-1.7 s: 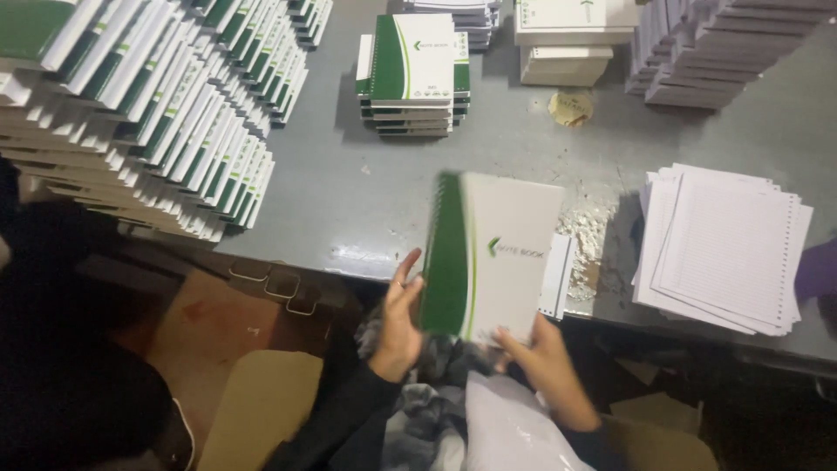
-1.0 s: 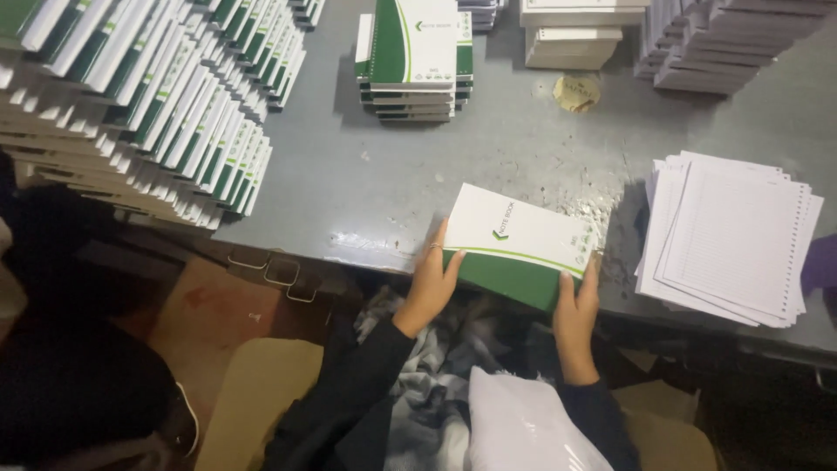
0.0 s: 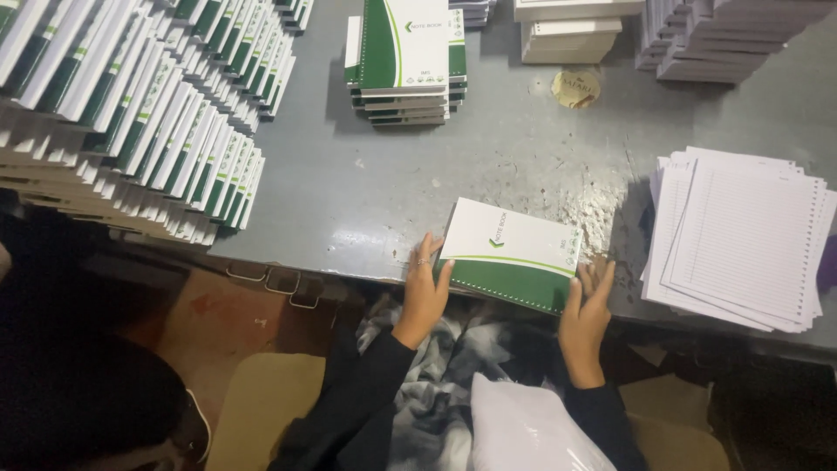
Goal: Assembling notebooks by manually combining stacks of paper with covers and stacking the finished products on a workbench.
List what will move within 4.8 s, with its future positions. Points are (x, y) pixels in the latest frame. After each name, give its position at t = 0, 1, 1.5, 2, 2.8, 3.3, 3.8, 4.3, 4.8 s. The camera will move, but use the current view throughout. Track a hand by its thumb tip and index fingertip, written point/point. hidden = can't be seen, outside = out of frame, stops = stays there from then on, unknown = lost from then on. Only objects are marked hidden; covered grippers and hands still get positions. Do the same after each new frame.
green and white notebook: (510, 255) (501, 304) (503, 260) (508, 248) (384, 315) (105, 203) outside outside outside
left hand: (452, 262)/(431, 233) (446, 304)/(445, 292) (435, 264)/(433, 249) (437, 257)/(433, 244) (313, 313)/(326, 288) (90, 298)/(130, 275) (101, 290)/(118, 267) (79, 290)/(102, 268) (83, 292)/(105, 268)
right hand: (573, 281)/(611, 260) (554, 336)/(556, 316) (558, 282)/(567, 260) (555, 272)/(563, 255) (413, 296)/(388, 292) (177, 185)/(173, 193) outside (142, 79)/(149, 70) (22, 70)/(25, 33)

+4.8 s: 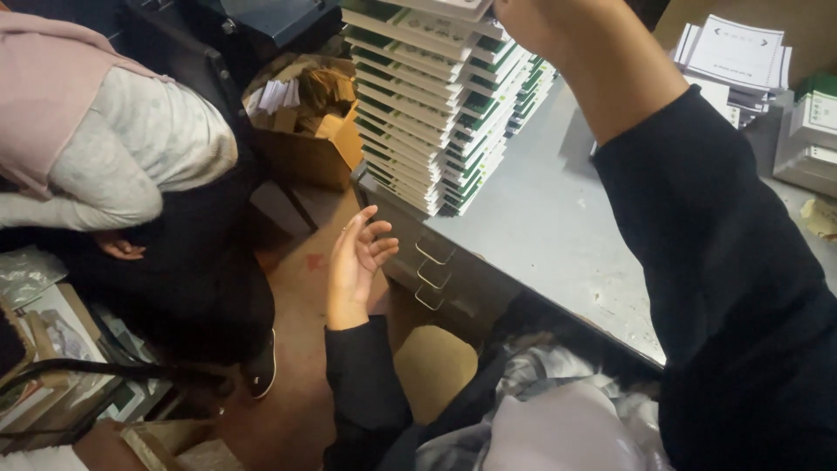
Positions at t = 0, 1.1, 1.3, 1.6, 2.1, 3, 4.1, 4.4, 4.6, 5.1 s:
green and white notebook: (438, 7) (405, 0) stops
green and white front cover: (710, 97) (710, 97) (710, 97) (710, 97) (710, 97) (732, 232) (799, 355) (812, 342) (747, 326) (665, 295)
block of punched lined pages: hidden hidden hidden hidden hidden hidden hidden (820, 358) (759, 359) (714, 352)
left hand: (358, 219)/(374, 208) (369, 225)/(384, 218) (372, 225)/(385, 218) (371, 225)/(383, 219) (388, 228)/(401, 223) (572, 277)/(604, 288) (681, 405)/(647, 336) (685, 402)/(666, 346) (657, 380)/(651, 354) (594, 345)/(594, 364)
right hand: (508, 47)/(519, 23) (486, 46)/(489, 21) (485, 46)/(494, 21) (483, 46)/(498, 19) (639, 147)/(644, 135) (710, 303)/(703, 277) (782, 421)/(809, 401) (755, 400)/(790, 378) (726, 405)/(770, 375) (781, 442)/(736, 454)

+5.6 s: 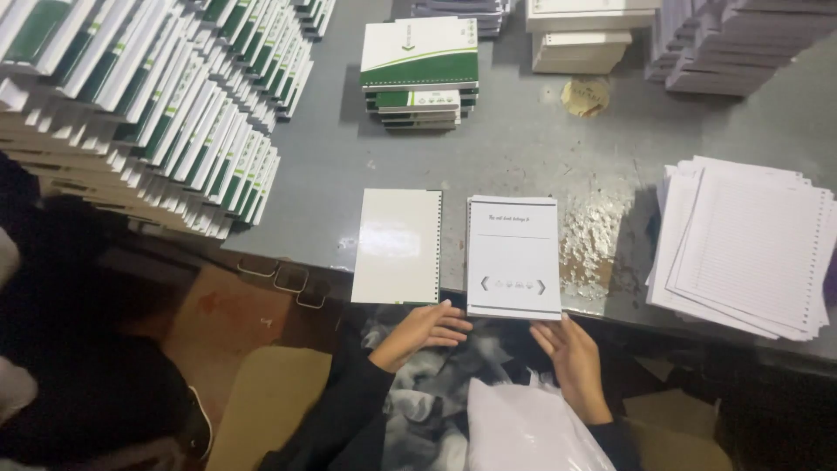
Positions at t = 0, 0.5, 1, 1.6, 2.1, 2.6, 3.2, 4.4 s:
block of punched lined pages: (513, 258) (545, 271) (486, 266) (436, 272) (516, 322) (499, 273) (529, 247) (514, 264)
white back cover: hidden hidden (551, 264) (524, 249) (525, 197) stops
left hand: (450, 300)/(465, 314) (466, 279)/(471, 268) (477, 267)/(466, 258) (413, 270)/(415, 258) (490, 292)/(493, 275) (482, 273)/(493, 272) (507, 249)/(503, 251) (503, 267)/(489, 276)
right hand: (565, 314)/(547, 309) (609, 329)/(602, 336) (584, 332)/(574, 337) (573, 324)/(570, 311) (546, 326)/(546, 298) (481, 321)/(483, 287) (556, 261)/(564, 235) (543, 290)/(552, 275)

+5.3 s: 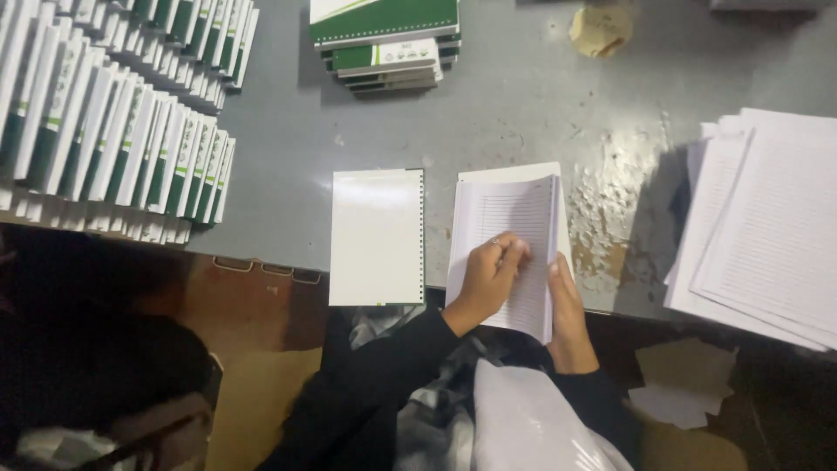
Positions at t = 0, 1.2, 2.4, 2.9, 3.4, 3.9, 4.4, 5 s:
block of punched lined pages: (505, 256) (516, 243) stops
left hand: (522, 239)/(528, 257) (533, 234)/(533, 228) (539, 251)/(541, 243) (529, 240)/(532, 216) (537, 250)/(538, 239) (531, 242)/(531, 219) (539, 250)/(539, 242) (520, 240)/(523, 244)
right hand: (548, 263)/(542, 241) (530, 263)/(554, 223) (531, 268)/(557, 225) (528, 265)/(556, 221) (529, 269)/(556, 226) (527, 266)/(556, 223) (528, 266)/(556, 223) (554, 266)/(561, 237)

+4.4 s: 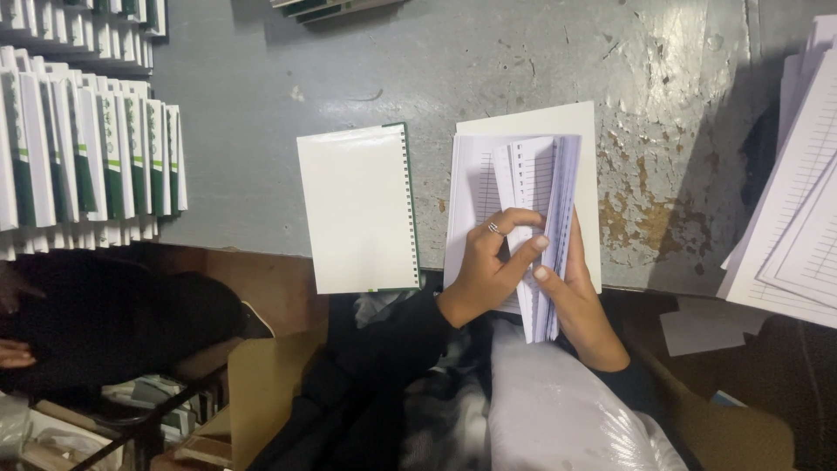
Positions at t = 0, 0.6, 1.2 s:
left hand: (545, 237)/(546, 224) (520, 226)/(524, 227) (509, 228)/(513, 224)
right hand: (529, 262)/(570, 195) (563, 262)/(575, 213) (598, 313)/(597, 297)

